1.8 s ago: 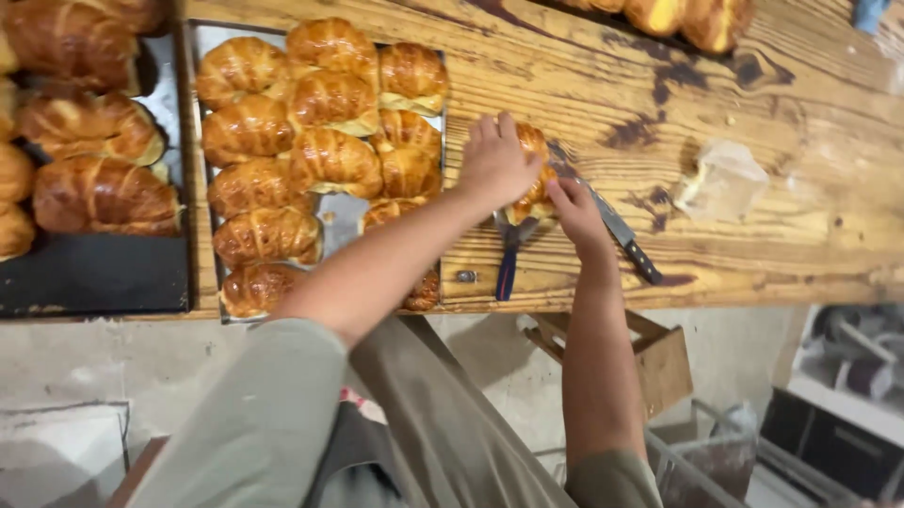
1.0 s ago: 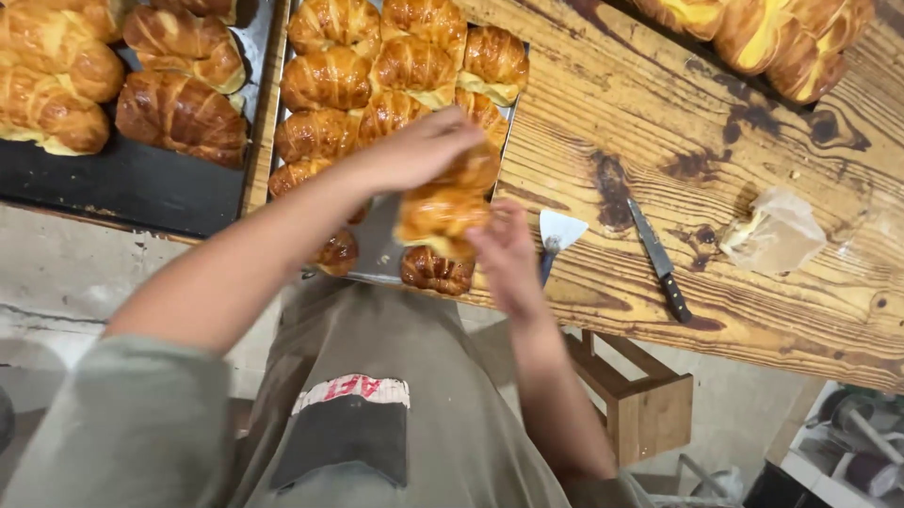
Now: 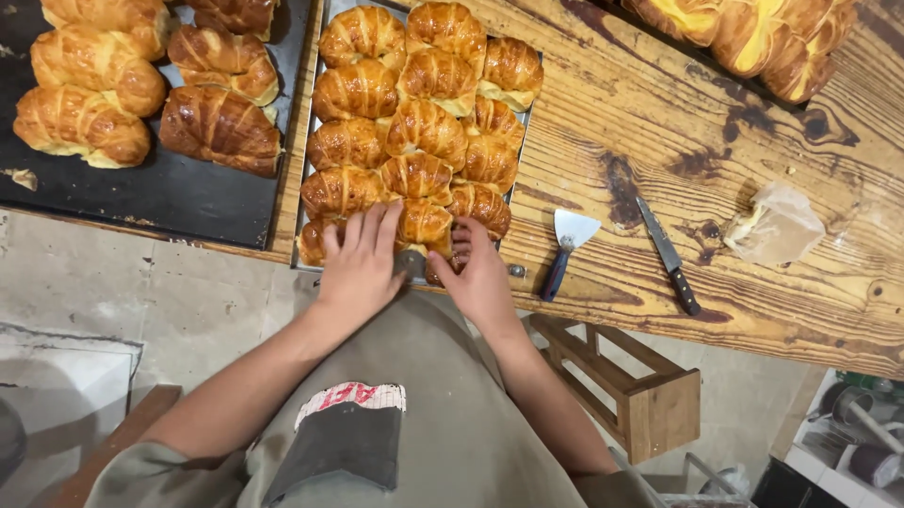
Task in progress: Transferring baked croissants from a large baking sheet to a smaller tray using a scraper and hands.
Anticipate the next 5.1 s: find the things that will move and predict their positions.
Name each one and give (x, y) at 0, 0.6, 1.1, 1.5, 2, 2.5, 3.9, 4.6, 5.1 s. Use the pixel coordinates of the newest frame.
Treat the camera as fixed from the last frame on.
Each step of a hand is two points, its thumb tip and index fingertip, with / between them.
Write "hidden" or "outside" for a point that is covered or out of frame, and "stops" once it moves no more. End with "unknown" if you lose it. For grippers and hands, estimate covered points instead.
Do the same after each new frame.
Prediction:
small dark brown croissant: (442, 268) (442, 268) (442, 268) (464, 269) (461, 259) stops
left hand: (398, 269)/(395, 204) (391, 262)/(397, 198) (341, 276)/(323, 234) (436, 290)/(433, 251) (430, 278)/(431, 249) (201, 279)/(190, 269) outside outside outside
right hand: (431, 254)/(459, 219) (425, 255)/(450, 224) (490, 294)/(510, 259) (473, 297)/(497, 264) (466, 289)/(494, 257) (452, 276)/(458, 254) outside outside outside

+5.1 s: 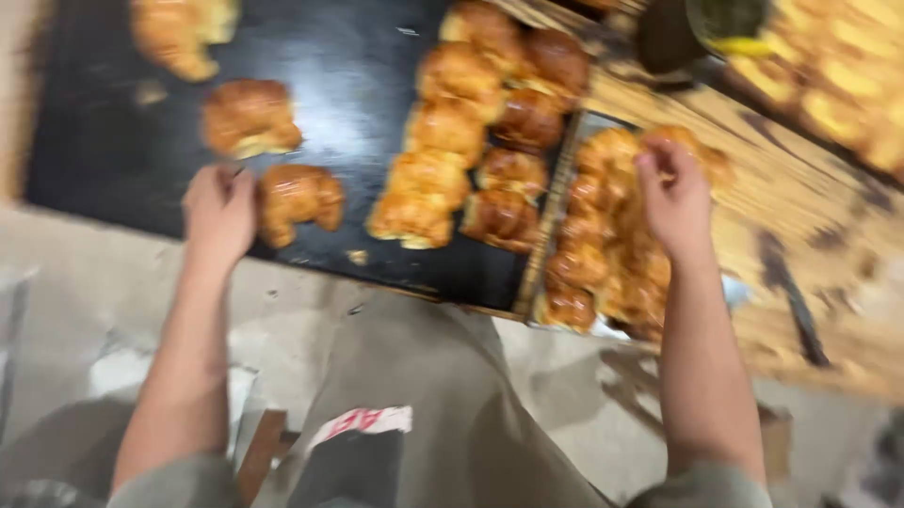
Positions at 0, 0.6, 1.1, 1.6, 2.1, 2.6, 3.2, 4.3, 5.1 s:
plump golden croissant with pale edge: (607, 152) (603, 155) (612, 158) (601, 156) (647, 127) (783, 254) (752, 284) (693, 194) (622, 165)
glossy crescent-shaped croissant: (298, 199) (328, 227) (326, 227) (356, 212) (412, 221) (634, 134) (618, 155) (613, 134) (613, 134)
left hand: (244, 168)/(234, 170) (309, 226)/(303, 211) (310, 227)/(314, 196) (323, 207)/(347, 177) (390, 217)/(411, 184) (683, 125)/(664, 103) (695, 122)/(670, 126) (541, 221)/(544, 217) (375, 268)/(380, 262)
right hand: (639, 160)/(642, 142) (619, 146)/(619, 123) (631, 182)/(619, 147) (615, 174)/(616, 149) (667, 150)/(657, 115) (819, 266)/(816, 238) (788, 297)/(786, 269) (705, 232)/(709, 179) (708, 151)/(712, 125)

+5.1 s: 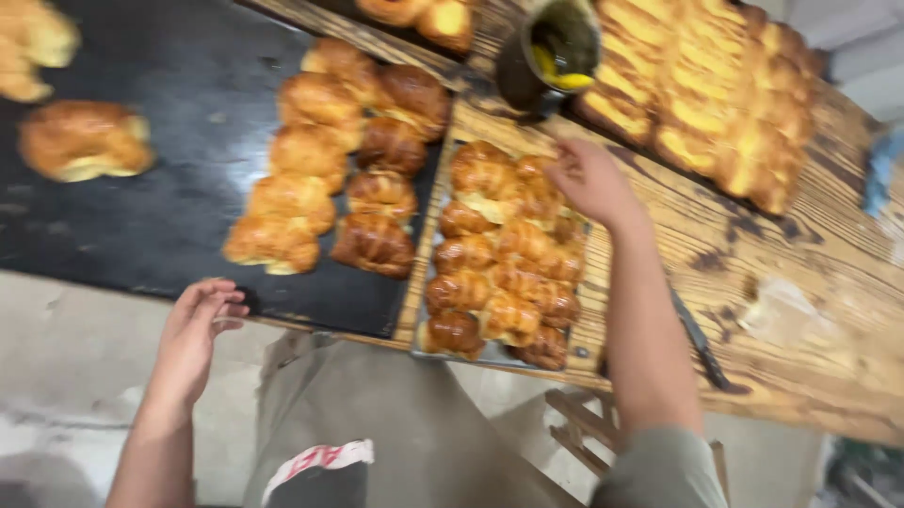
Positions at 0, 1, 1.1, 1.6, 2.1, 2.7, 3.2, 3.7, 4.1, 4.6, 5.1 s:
small golden croissant with pale base: (584, 199) (584, 199) (584, 199) (584, 199) (584, 199) (584, 199) (584, 199) (587, 209) (598, 212) (649, 241) (662, 258)
large browned croissant with pale edge: (85, 140) (120, 144) (120, 143) (130, 159) (97, 165) (316, 242) (411, 318) (417, 340) (435, 321) (601, 220) (602, 205)
left hand: (221, 291)/(232, 286) (98, 172)/(34, 97) (95, 170)/(38, 98) (106, 189)/(78, 132) (89, 185)/(69, 129) (326, 258)/(350, 212) (402, 330)/(421, 282) (405, 355)/(420, 307) (423, 330)/(434, 286) (622, 225)/(620, 201) (634, 187)/(620, 194)
right hand: (542, 169)/(548, 146) (34, 74)/outside (43, 88)/outside (37, 64)/outside (358, 334)/(364, 313) (589, 372)/(596, 362) (617, 316)/(617, 301) (602, 190)/(597, 189) (597, 226)/(612, 208) (655, 242)/(665, 227) (661, 256)/(665, 243)

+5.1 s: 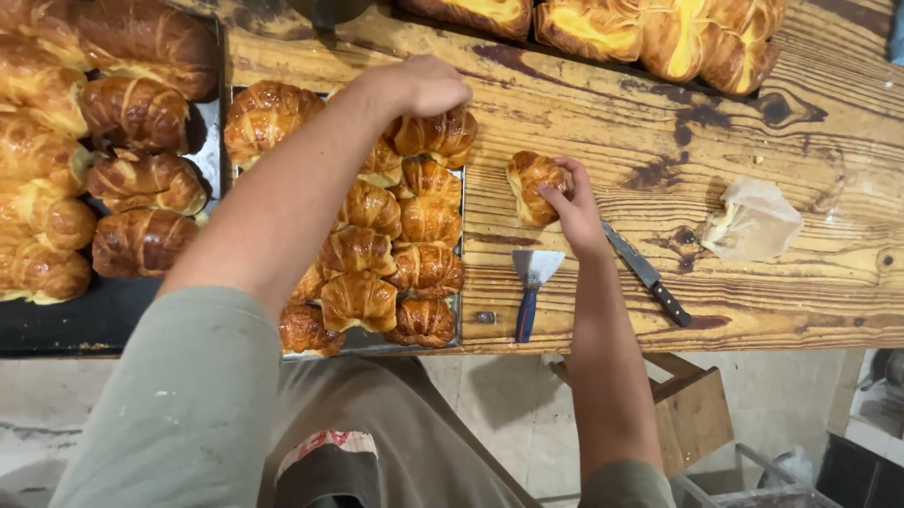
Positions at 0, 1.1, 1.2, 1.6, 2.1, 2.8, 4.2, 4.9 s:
small golden croissant with pale base: (537, 188) (507, 164) (507, 164) (507, 164) (521, 182) (410, 186) (435, 169) (435, 169)
large browned croissant with pale edge: (435, 133) (416, 117) (422, 120) (434, 126) stops
light golden curved croissant: hidden hidden hidden hidden hidden hidden outside (292, 332)
left hand: (461, 99)/(443, 113) (368, 119)/(378, 110) (378, 112)/(391, 84) (383, 99)/(379, 66) (228, 282)/(244, 241) (166, 358)/(178, 331) outside (287, 347)/(310, 276)
right hand: (542, 185)/(552, 165) (401, 136)/(398, 101) (399, 130)/(402, 82) (497, 141)/(532, 107) (523, 198)/(553, 161) (429, 203)/(434, 130) (245, 408)/(263, 382) (389, 407)/(406, 380)

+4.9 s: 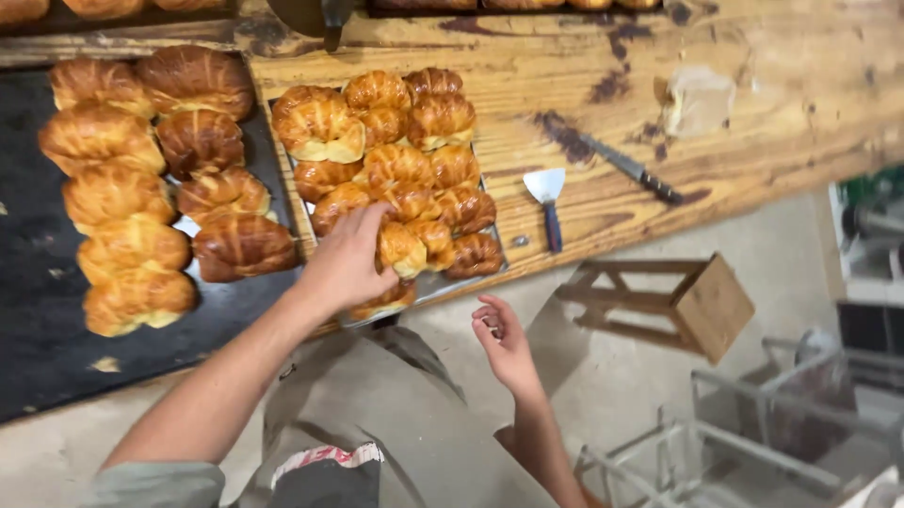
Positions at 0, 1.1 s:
light golden curved croissant: (395, 251) (407, 137)
left hand: (390, 273)/(392, 207) (338, 250)/(332, 232)
right hand: (477, 323)/(482, 299) (524, 271)/(523, 253)

